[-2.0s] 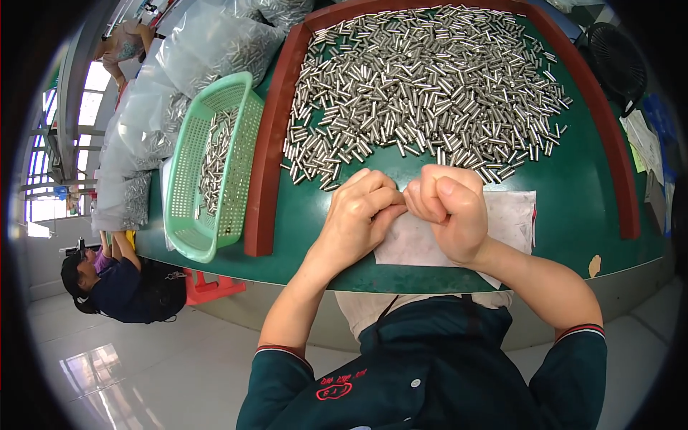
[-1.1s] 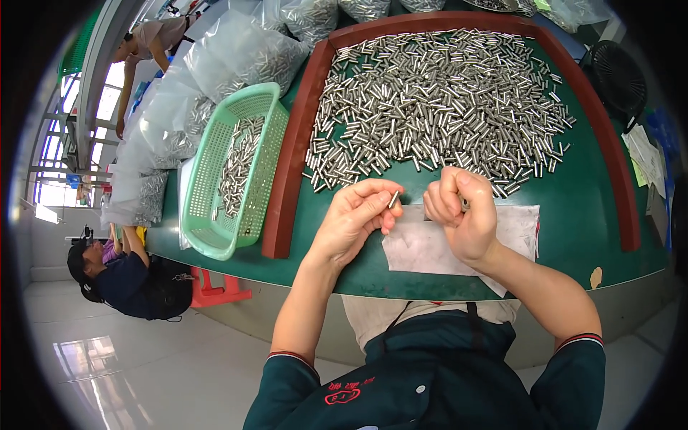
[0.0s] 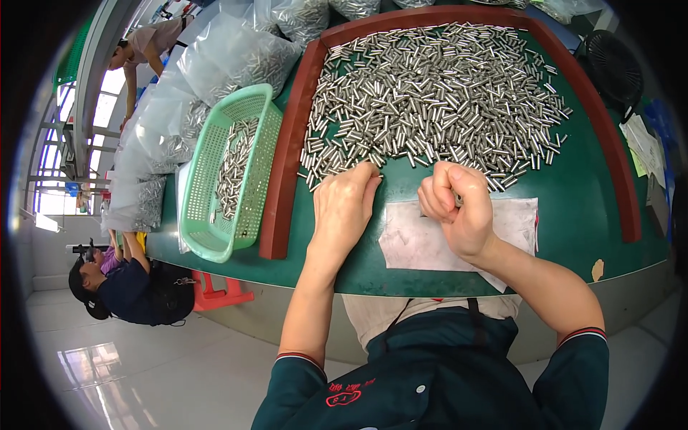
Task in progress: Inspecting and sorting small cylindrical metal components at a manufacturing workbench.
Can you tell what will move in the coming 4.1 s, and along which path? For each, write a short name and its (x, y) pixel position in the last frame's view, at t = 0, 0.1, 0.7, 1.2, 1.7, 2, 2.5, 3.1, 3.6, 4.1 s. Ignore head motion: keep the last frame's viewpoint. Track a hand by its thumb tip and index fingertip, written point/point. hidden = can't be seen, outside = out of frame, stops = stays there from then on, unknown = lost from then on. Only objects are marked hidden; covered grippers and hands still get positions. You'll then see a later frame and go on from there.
small metal cylinder: (381, 176) (399, 192) (417, 213) (417, 213) (416, 212) (389, 194) (373, 193) hidden hidden hidden
small metal cylinder: hidden hidden hidden hidden hidden hidden hidden (390, 176) (412, 216) (413, 215)
left hand: (375, 181)/(371, 179) (392, 196)/(388, 193) (410, 218)/(402, 214) (411, 217)/(404, 217) (410, 217)/(403, 217) (381, 197)/(384, 194) (368, 178)/(381, 181) (383, 181)/(379, 174) (401, 219)/(396, 215) (403, 220)/(395, 219)

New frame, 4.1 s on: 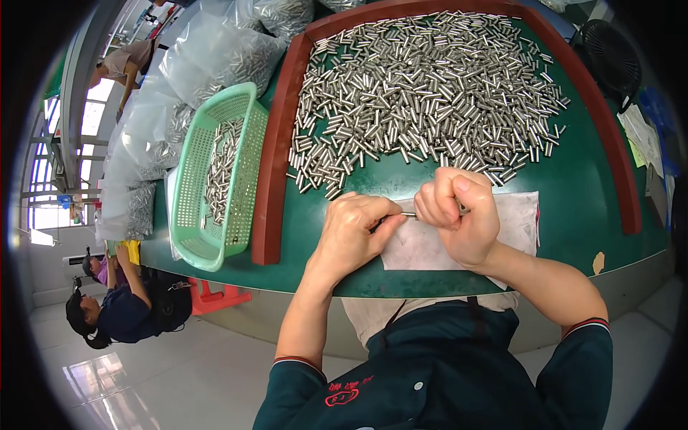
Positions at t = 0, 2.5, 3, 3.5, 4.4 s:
small metal cylinder: hidden (353, 160) (406, 215) (408, 216) (385, 202)
left hand: (397, 219)/(388, 218) (349, 168)/(345, 166) (395, 220)/(394, 218) (395, 222)/(395, 218) (382, 207)/(379, 203)

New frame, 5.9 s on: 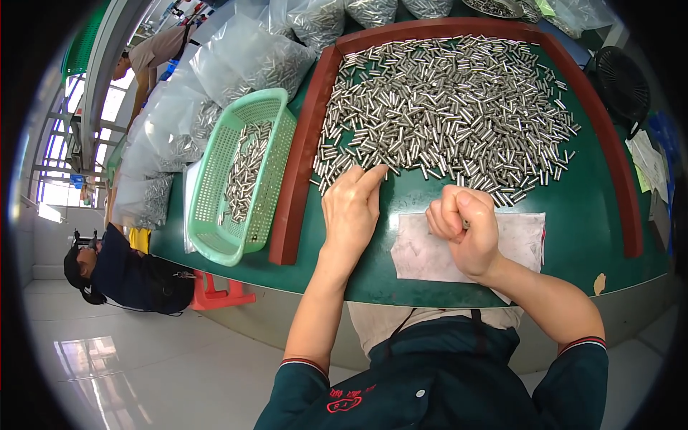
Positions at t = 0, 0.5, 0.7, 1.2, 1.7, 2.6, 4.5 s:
small metal cylinder: (385, 175) (404, 193) (400, 193) (425, 234) (424, 233) (425, 234) hidden
left hand: (373, 182)/(377, 174) (393, 201)/(394, 195) (390, 200)/(392, 191) (409, 239)/(411, 235) (408, 239)/(410, 235) (410, 239)/(410, 236) (373, 185)/(372, 178)

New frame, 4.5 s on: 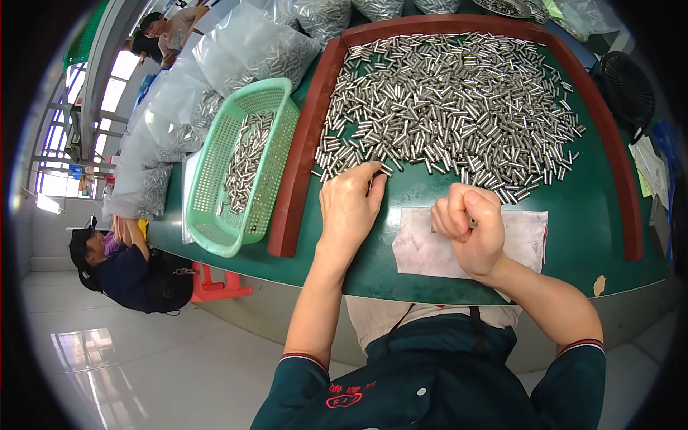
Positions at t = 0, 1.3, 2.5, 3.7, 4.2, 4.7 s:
small metal cylinder: (385, 172) (428, 230) (392, 196) hidden hidden hidden
left hand: (375, 178)/(374, 172) (416, 233)/(416, 229) (382, 195)/(396, 186) (423, 233)/(416, 228) (424, 232)/(413, 230) (424, 233)/(413, 233)

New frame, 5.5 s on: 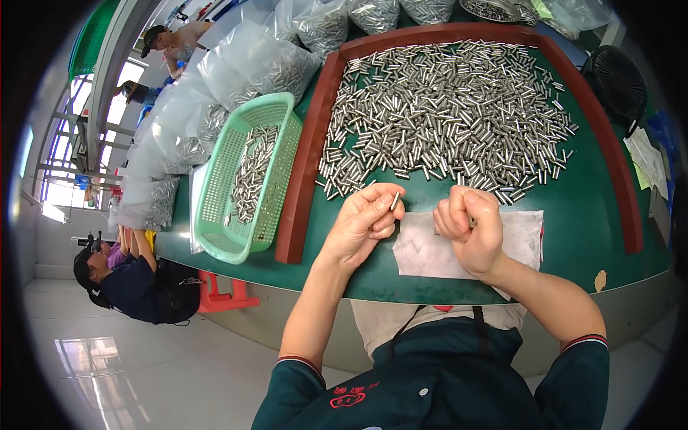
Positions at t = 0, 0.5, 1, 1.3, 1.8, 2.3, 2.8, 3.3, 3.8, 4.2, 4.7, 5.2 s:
small metal cylinder: hidden hidden hidden (420, 212) (421, 232) (423, 233) (411, 222) (396, 209) (395, 202) hidden hidden hidden
left hand: (385, 195)/(399, 194) (375, 187)/(393, 190) (370, 186)/(366, 184) (407, 216)/(409, 208) (411, 237)/(406, 230) (412, 237)/(408, 232) (414, 236)/(411, 232) (385, 208)/(388, 207) (385, 200)/(402, 200) (286, 186)/(292, 180) (346, 207)/(339, 202) (392, 209)/(403, 199)

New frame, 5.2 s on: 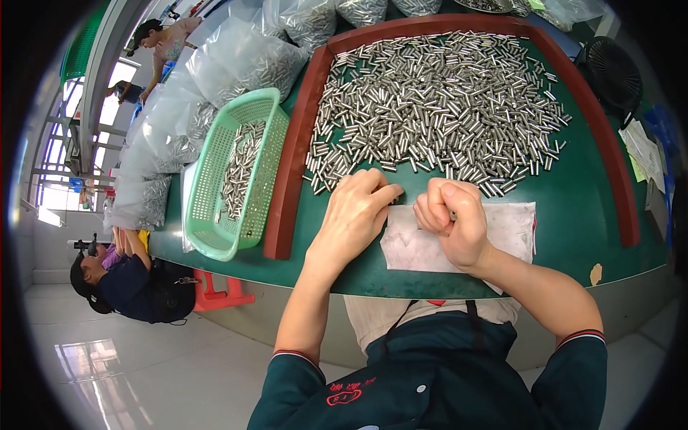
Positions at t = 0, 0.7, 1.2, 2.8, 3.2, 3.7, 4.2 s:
small metal cylinder: hidden (398, 192) (396, 195) (410, 225) stops
left hand: (380, 202)/(391, 192) (387, 199)/(387, 187) (386, 202)/(387, 195) (400, 231)/(403, 222) (399, 230)/(402, 221) unknown

